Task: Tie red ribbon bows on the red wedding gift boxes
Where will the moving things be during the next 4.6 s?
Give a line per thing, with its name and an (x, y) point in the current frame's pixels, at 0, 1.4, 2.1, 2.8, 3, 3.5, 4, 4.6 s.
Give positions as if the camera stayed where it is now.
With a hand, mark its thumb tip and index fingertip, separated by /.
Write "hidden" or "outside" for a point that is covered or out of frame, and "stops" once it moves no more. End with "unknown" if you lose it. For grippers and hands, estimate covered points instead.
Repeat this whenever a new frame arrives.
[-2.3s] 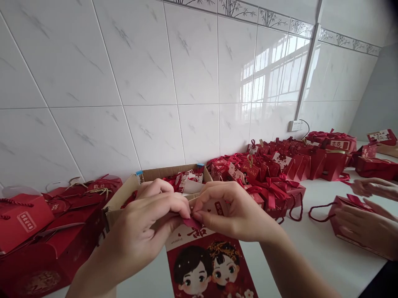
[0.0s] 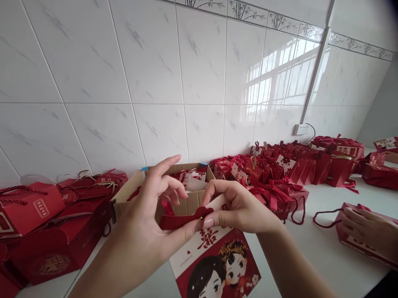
red gift box with cartoon wedding couple: (211, 252) (211, 238) (209, 246) (210, 230) (207, 222) (197, 199) stops
left hand: (197, 213)/(181, 161) (198, 208)/(194, 200) (191, 218)/(194, 189) (173, 188)/(182, 182) (180, 195)/(185, 192) (191, 211)/(200, 206) (194, 221)/(207, 221) (188, 222)/(211, 241)
right hand: (205, 232)/(209, 209) (204, 205)/(209, 192) (201, 212)/(203, 188) (207, 208)/(210, 202) (210, 210)/(212, 215) (215, 212)/(216, 234) (216, 212)/(214, 233) (219, 215)/(224, 242)

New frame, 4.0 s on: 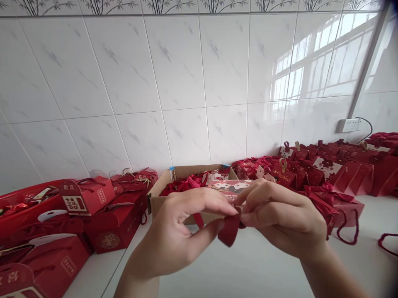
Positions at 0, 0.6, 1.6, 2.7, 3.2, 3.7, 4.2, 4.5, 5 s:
red gift box with cartoon wedding couple: (229, 197) (229, 200) (226, 216) (237, 229) (233, 246) (242, 236) (378, 154) (395, 161) (372, 181)
left hand: (224, 218)/(238, 219) (217, 219)/(244, 239) (212, 202)/(221, 208) (220, 192)/(217, 180) (226, 195)/(217, 184) (214, 176)/(211, 174) (222, 204)/(214, 193) (220, 204)/(213, 191) (210, 194)/(214, 194)
right hand: (246, 213)/(245, 233) (249, 216)/(257, 243) (230, 210)/(228, 189) (240, 201)/(245, 193) (224, 219)/(224, 204) (228, 205)/(226, 205) outside outside/(395, 141) (377, 161)/(397, 160)

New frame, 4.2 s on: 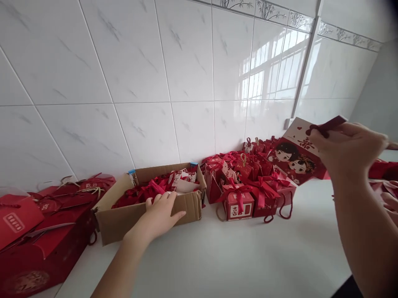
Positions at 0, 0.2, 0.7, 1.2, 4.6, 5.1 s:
red gift box with cartoon wedding couple: (300, 153) (312, 157) (301, 172) hidden (300, 187) (300, 187)
small red gift box with round gold emblem: (34, 269) (34, 269) (34, 269) (34, 269) (86, 276) (172, 279)
long red satin ribbon: hidden hidden hidden (162, 212) (238, 246) (227, 282)
left hand: (183, 209)/(178, 197) (182, 209)/(177, 196) (172, 200)/(178, 199) (161, 198)/(160, 191) (90, 249)/(93, 245) (164, 238)/(170, 227)
right hand: (314, 131)/(316, 127) (315, 140)/(313, 141) (303, 156)/(314, 154) (290, 156)/(308, 140) (245, 153)/(245, 149) (210, 189)/(208, 190)

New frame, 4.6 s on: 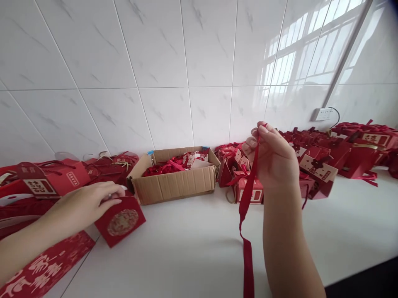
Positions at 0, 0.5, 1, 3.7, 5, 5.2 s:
small red gift box with round gold emblem: (121, 219) (184, 232) (167, 228) (171, 231) (175, 225) (185, 222)
long red satin ribbon: (244, 211) (231, 232) (225, 229) (220, 233) (181, 223) (199, 222)
left hand: (124, 201)/(125, 199) (179, 200)/(184, 193) (162, 198)/(168, 197) unknown
right hand: (259, 130)/(260, 127) (222, 161)/(220, 162) (204, 190)/(204, 194) (184, 208)/(187, 202) (194, 163)/(200, 176) (194, 161)/(199, 174)

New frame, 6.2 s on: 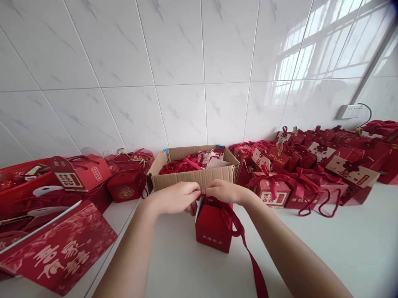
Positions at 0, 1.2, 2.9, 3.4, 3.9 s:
small red gift box with round gold emblem: (215, 225) (212, 225) (206, 227) (209, 227) (210, 227)
long red satin ribbon: (240, 229) (207, 203) (206, 204) (206, 204) (210, 204)
left hand: (204, 194)/(197, 203) (145, 152)/(148, 156) (162, 197)/(156, 195) (172, 203)/(157, 209) (175, 179)/(175, 182)
right hand: (207, 194)/(215, 198) (235, 210)/(228, 203) (268, 186)/(269, 186) (258, 190)/(277, 195) (254, 150)/(261, 168)

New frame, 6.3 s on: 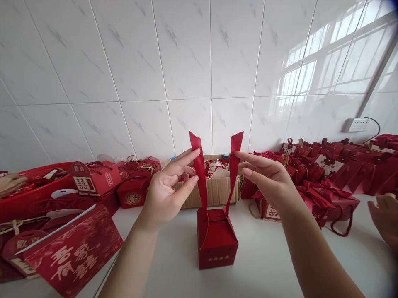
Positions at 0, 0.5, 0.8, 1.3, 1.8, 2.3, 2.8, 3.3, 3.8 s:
long red satin ribbon: (215, 215) (216, 218) (218, 181) (214, 180) (216, 188) (213, 192) (214, 181) (216, 223) (215, 224)
left hand: (196, 177)/(197, 151) (202, 177)/(201, 151) (213, 186)/(212, 157) (214, 185)/(196, 143) (212, 187)/(198, 147) (212, 180)/(208, 166) (195, 174)/(194, 152) (166, 227)/(173, 217) (208, 231)/(201, 218)
right hand: (244, 172)/(237, 153) (241, 169)/(235, 159) (226, 177)/(222, 160) (220, 184)/(213, 181) (217, 196)/(207, 188) (227, 194)/(214, 199) (237, 175)/(229, 180) (271, 213)/(263, 209) (226, 220)/(233, 218)

